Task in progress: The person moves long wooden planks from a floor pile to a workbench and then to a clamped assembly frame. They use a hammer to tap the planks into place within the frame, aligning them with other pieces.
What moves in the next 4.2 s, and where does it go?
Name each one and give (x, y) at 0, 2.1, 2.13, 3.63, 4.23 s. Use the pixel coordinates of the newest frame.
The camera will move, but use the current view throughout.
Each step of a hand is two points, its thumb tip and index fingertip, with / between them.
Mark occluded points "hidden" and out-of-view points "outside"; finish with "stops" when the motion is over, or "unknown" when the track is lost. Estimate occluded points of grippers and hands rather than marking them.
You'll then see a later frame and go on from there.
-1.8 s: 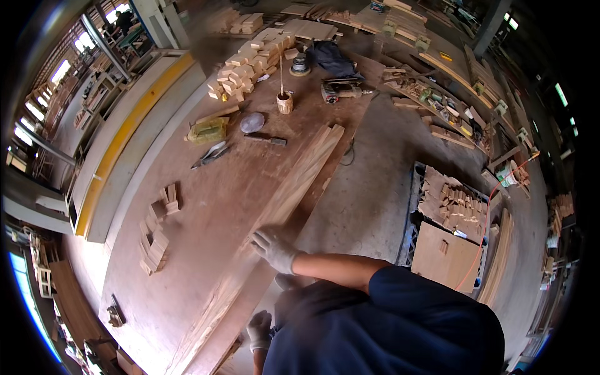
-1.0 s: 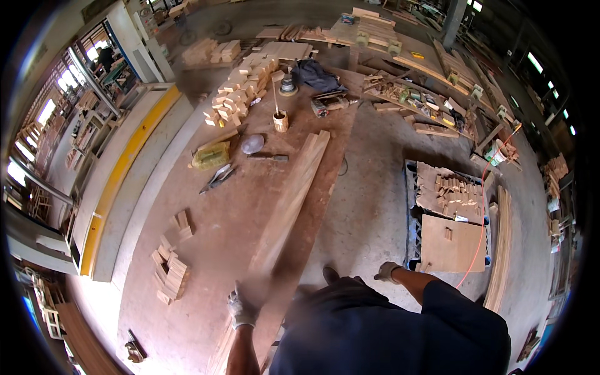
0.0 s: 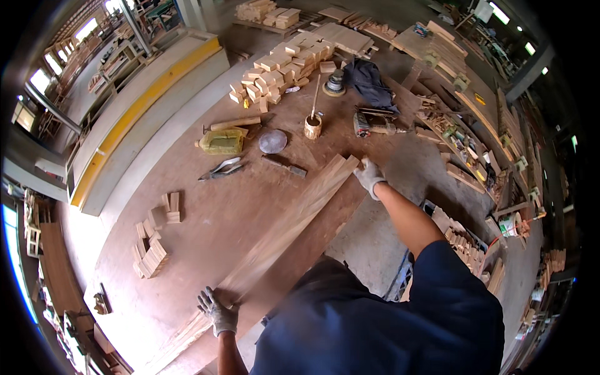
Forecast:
pair of long wooden planks: (251, 269) (204, 318) (205, 318) (207, 258) (219, 238)
left hand: (238, 305)/(206, 288) (234, 288)/(227, 280) (237, 288)/(228, 279) (219, 286)/(198, 269) (217, 287)/(193, 268)
right hand: (354, 170)/(363, 160) (324, 154)/(337, 152) (324, 153)/(337, 152) (298, 158)/(317, 152) (297, 155)/(314, 152)

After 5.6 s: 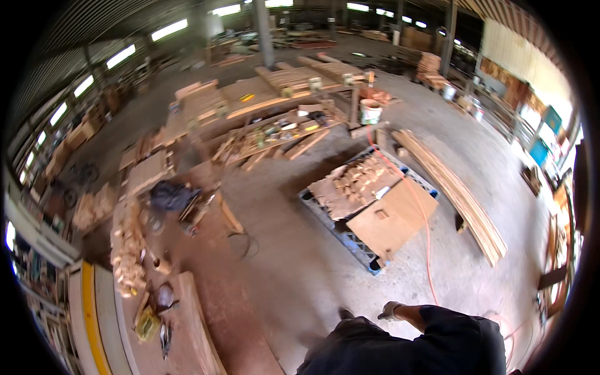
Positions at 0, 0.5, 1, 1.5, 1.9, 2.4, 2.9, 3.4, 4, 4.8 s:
left hand: outside (316, 347)/(296, 339) (337, 352)/(338, 349) (359, 345)/(358, 346) (379, 335)/(377, 334) (444, 314)/(440, 313) (453, 310)/(447, 310) (491, 263)/(487, 264) (490, 311)/(484, 314) (504, 287)/(499, 288)
right hand: (375, 320)/(385, 316) (396, 324)/(398, 327) (438, 358)/(435, 364) outside (447, 370)/(444, 374) (481, 346)/(478, 349) (492, 339)/(489, 344) (513, 303)/(510, 306) (519, 288)/(519, 291) (510, 278)/(508, 283)

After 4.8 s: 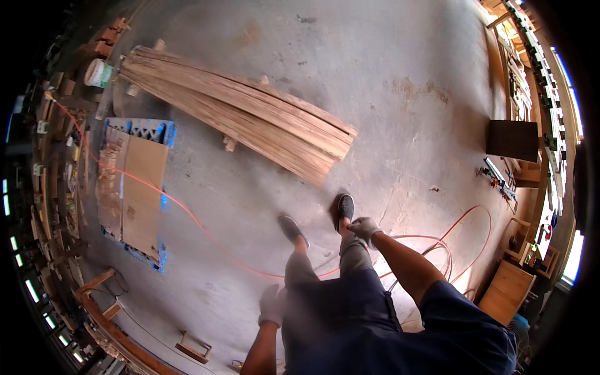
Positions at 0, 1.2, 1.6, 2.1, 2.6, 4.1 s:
long narrow wooden plank: (234, 124) (239, 145) (228, 167) (254, 164) (321, 193) (354, 263)
long narrow wooden plank: (232, 129) (237, 150) (226, 173) (252, 170) (317, 201) (350, 271)
left hand: (285, 291)/(279, 286) (306, 254)/(291, 247) (307, 225)/(298, 218) (340, 229)/(341, 222) (389, 253)/(395, 258) (280, 233)/(295, 226)
right hand: (348, 226)/(353, 227) (312, 200)/(312, 197) (334, 251)/(333, 241) (285, 222)/(299, 167) (370, 245)/(381, 212) (453, 304)/(461, 289)

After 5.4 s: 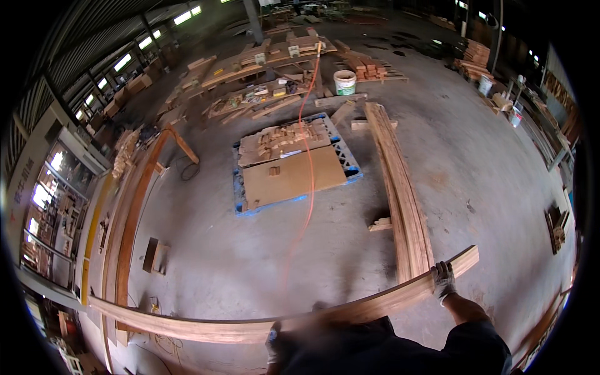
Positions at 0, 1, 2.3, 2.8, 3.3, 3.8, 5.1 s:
long narrow wooden plank: (305, 322) (249, 245) (164, 262) (147, 244) (117, 253) (123, 233) (121, 218)
long narrow wooden plank: (306, 327) (259, 253) (175, 268) (156, 250) (134, 265) (132, 239) (126, 220)
left hand: (276, 327)/(292, 327) (226, 266)/(238, 267) (176, 295)/(179, 293) (163, 267)/(162, 272) (136, 256)/(139, 256) (133, 256)/(136, 256) (129, 222)/(124, 225)
right hand: (433, 282)/(434, 270) (279, 191)/(273, 187) (197, 186)/(186, 182) (174, 179)/(166, 178) (163, 179)/(154, 175) (150, 177)/(144, 176) (140, 191)/(135, 187)

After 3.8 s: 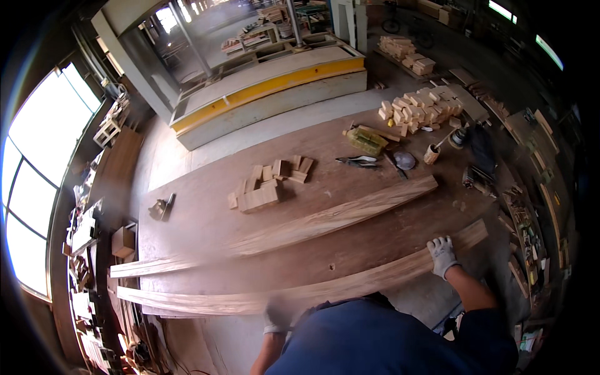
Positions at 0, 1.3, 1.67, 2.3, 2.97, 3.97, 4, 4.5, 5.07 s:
long narrow wooden plank: (305, 292) (320, 266) (330, 261) (284, 270) (308, 265) (284, 261) stops
long narrow wooden plank: (306, 299) (334, 271) (344, 271) (288, 284) (315, 275) (322, 276) (322, 276) (323, 284) (310, 292)
left hand: (280, 300)/(283, 299) (334, 277)/(321, 261) (336, 276)/(323, 259) (344, 272)/(326, 260) (370, 265)/(347, 258) (371, 271)/(351, 266) (368, 270)/(349, 269) (356, 272)/(358, 272) (365, 282)/(357, 269)
right hand: (433, 266)/(431, 246) (402, 261)/(404, 238) (401, 262)/(405, 237) (419, 239)/(418, 219) (443, 232)/(432, 210) (443, 235)/(438, 224) (444, 235)/(438, 225) (452, 237)/(443, 222) (450, 240)/(447, 228)

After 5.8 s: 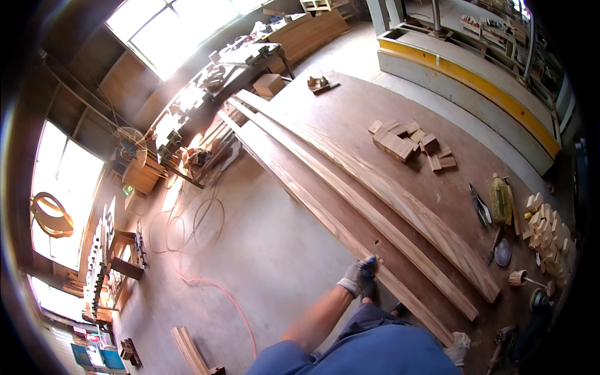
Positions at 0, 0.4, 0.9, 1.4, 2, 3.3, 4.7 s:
long narrow wooden plank: (339, 232) (348, 232) (348, 230) (339, 210) (301, 182) (302, 182) (304, 187)
left hand: (372, 257)/(378, 256) (405, 293)/(409, 296) (350, 304)/(351, 304) (303, 317)/(304, 315) (271, 290)/(272, 290) (284, 168)/(290, 165) (288, 167)/(282, 168)
right hand: (441, 346)/(454, 338) (453, 355)/(462, 345) (442, 332)/(451, 322) (371, 288)/(382, 274) (325, 221)/(331, 206) (334, 216)/(337, 213) (332, 216)/(342, 207)

